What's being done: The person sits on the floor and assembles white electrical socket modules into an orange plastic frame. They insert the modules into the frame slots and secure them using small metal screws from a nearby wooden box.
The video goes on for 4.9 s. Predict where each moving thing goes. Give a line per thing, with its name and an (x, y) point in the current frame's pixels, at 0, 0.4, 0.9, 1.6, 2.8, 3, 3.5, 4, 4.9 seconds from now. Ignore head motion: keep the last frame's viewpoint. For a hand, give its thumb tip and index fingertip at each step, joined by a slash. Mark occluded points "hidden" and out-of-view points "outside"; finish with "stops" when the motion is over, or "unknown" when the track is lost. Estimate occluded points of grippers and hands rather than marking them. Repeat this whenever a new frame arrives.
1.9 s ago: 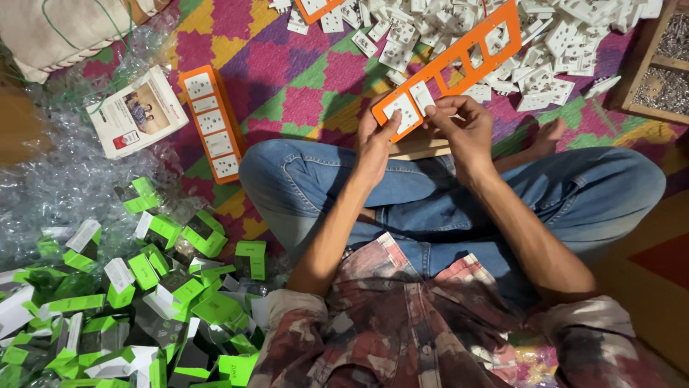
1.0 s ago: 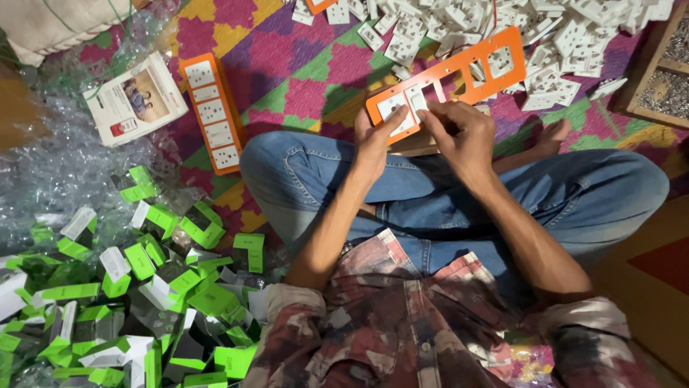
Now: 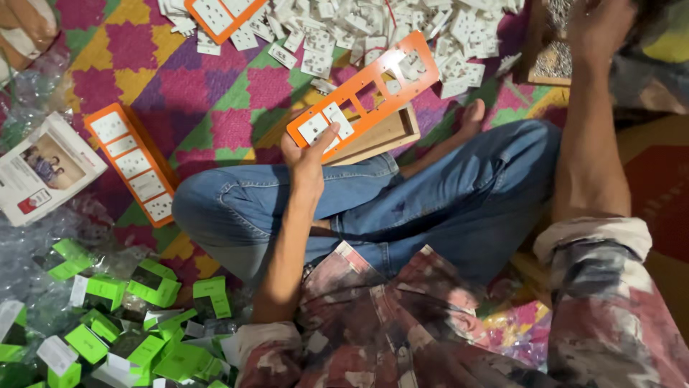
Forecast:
narrow white switch module: (338, 121) (338, 120) (339, 121) (334, 111) (335, 105) (336, 108) (338, 106) stops
small metal screws: hidden hidden hidden hidden hidden hidden hidden outside (441, 9)
left hand: (336, 129)/(320, 114) (335, 129)/(317, 112) (336, 130)/(323, 116) (331, 121)/(314, 101) (332, 115)/(311, 99) (332, 116)/(313, 98) (333, 114)/(315, 99) (338, 111)/(318, 93) (337, 115)/(320, 97)
right hand: outside (573, 15)/(571, 11) (568, 9)/(567, 3) outside outside outside/(589, 3) outside outside (459, 7)/outside

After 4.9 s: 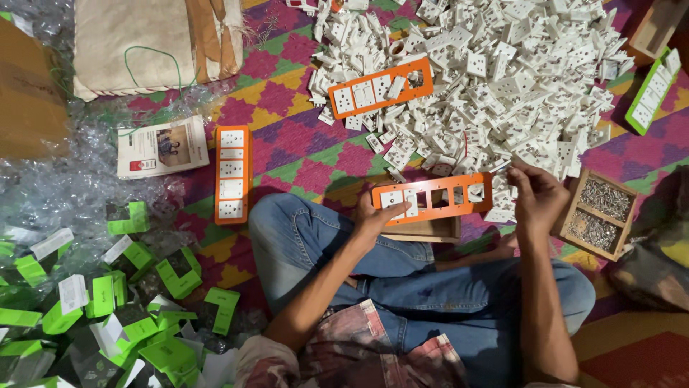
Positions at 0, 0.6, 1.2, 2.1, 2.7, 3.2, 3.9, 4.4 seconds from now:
orange plastic frame with white socket: (433, 197) (440, 206) (431, 207) (431, 214) (424, 221) (426, 225) stops
narrow white switch module: (410, 202) (413, 205) (399, 205) (405, 212) (407, 221) (410, 226) stops
small metal screws: (503, 167) (489, 179) (476, 185) (460, 193) (419, 214) (414, 220) stops
left hand: (406, 206)/(395, 190) (409, 210)/(398, 195) (408, 207)/(378, 184) (408, 213)/(399, 199) (409, 224)/(400, 209) (413, 230)/(401, 212) stops
right hand: (515, 170)/(517, 164) (505, 169)/(495, 172) (489, 177)/(481, 177) (467, 188)/(466, 187) (426, 215)/(428, 206) (420, 222)/(417, 215) stops

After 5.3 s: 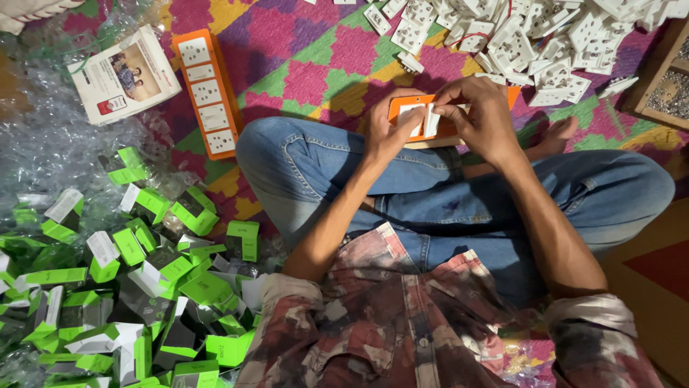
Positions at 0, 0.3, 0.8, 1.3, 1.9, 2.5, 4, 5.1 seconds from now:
orange plastic frame with white socket: (454, 114) (458, 117) (464, 119) (459, 126) (459, 127) (458, 127) (450, 124) (461, 94)
left hand: (422, 111)/(419, 96) (413, 105)/(419, 98) (409, 106)/(417, 98) (414, 107)/(422, 103) (411, 106)/(423, 103) (411, 107)/(423, 102) (411, 106)/(415, 102) (433, 151)/(436, 122)
right hand: (436, 110)/(442, 103) (437, 109)/(441, 104) (435, 112)/(442, 104) (439, 118)/(453, 104) (449, 120)/(455, 104) (446, 119)/(451, 106) (441, 114)/(434, 109) (438, 125)/(447, 104)

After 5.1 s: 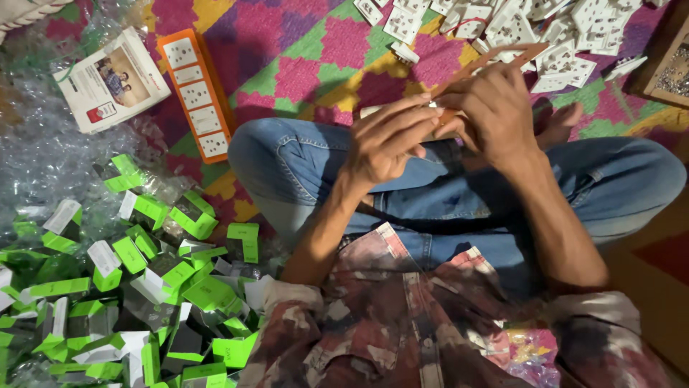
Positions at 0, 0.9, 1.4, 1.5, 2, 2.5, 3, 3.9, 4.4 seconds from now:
orange plastic frame with white socket: (463, 89) (505, 87) (486, 88) (487, 88) (479, 84) (469, 86) (465, 97) (458, 109) (454, 109)
narrow white switch module: (436, 107) (458, 109) (445, 101) (445, 101) (443, 91) (441, 98) (435, 101) (430, 111) (427, 112)
left hand: (433, 150)/(437, 120) (442, 153)/(439, 123) (436, 128)/(431, 104) (436, 124)/(431, 104) (427, 112)/(425, 95) (416, 91)/(414, 80) (417, 86)/(413, 80) (441, 105)/(423, 89) (438, 101)/(419, 90)
right hand: (438, 122)/(447, 100) (466, 114)/(465, 109) (444, 117)/(458, 102) (445, 112)/(458, 99) (448, 110)/(453, 90) (436, 99)/(441, 80) (428, 105)/(449, 93) (438, 105)/(441, 93) (433, 102)/(438, 96)

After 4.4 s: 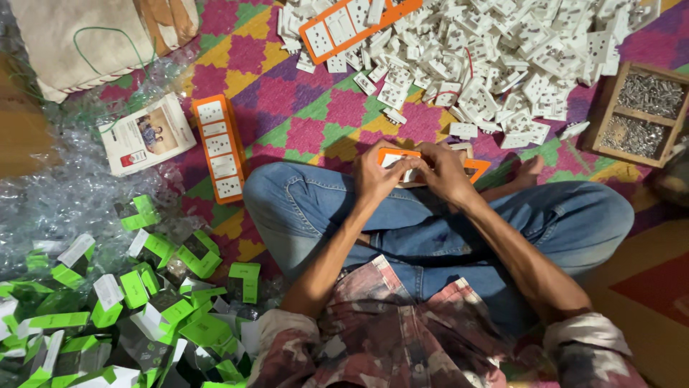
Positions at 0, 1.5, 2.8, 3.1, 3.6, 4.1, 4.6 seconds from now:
left hand: (417, 160)/(401, 153) (414, 170)/(403, 151) (411, 172)/(402, 154) (402, 177)/(399, 151) stops
right hand: (414, 163)/(417, 159) (417, 156)/(427, 153) (416, 160)/(428, 154) (414, 167)/(423, 159) (425, 173)/(413, 155) (410, 162)/(415, 157) (412, 167)/(411, 155)

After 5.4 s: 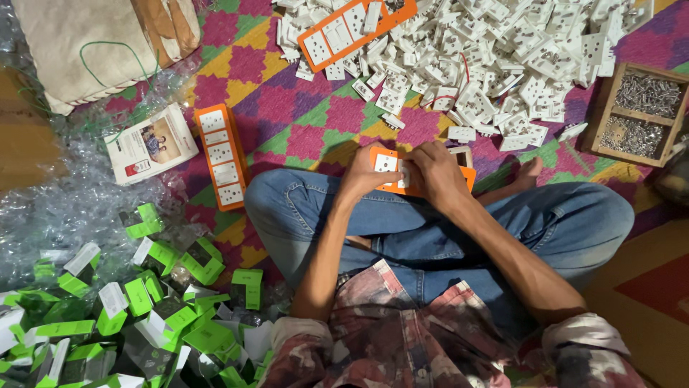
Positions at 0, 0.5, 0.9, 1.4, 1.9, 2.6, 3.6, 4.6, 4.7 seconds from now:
orange plastic frame with white socket: (421, 175) (422, 174) (424, 173) (425, 174) (427, 172) (427, 171) (423, 164) (419, 156) (419, 157)
narrow white switch module: (404, 174) (405, 173) (405, 171) (406, 173) (406, 171) (406, 170) (402, 166) (396, 158) (397, 158)
left hand: (401, 176)/(390, 163) (401, 176)/(392, 162) (402, 173)/(395, 154) (403, 173)/(397, 150) (403, 172)/(399, 152) (404, 170)/(399, 151) (400, 168)/(388, 155) (394, 158)/(386, 145) (394, 158)/(389, 147)
right hand: (410, 167)/(410, 159) (404, 166)/(410, 159) (413, 167)/(413, 159) (413, 168)/(410, 158) (413, 170)/(410, 157) (413, 172)/(413, 155) (417, 178)/(407, 174) (405, 174)/(403, 167) (404, 174)/(401, 168)

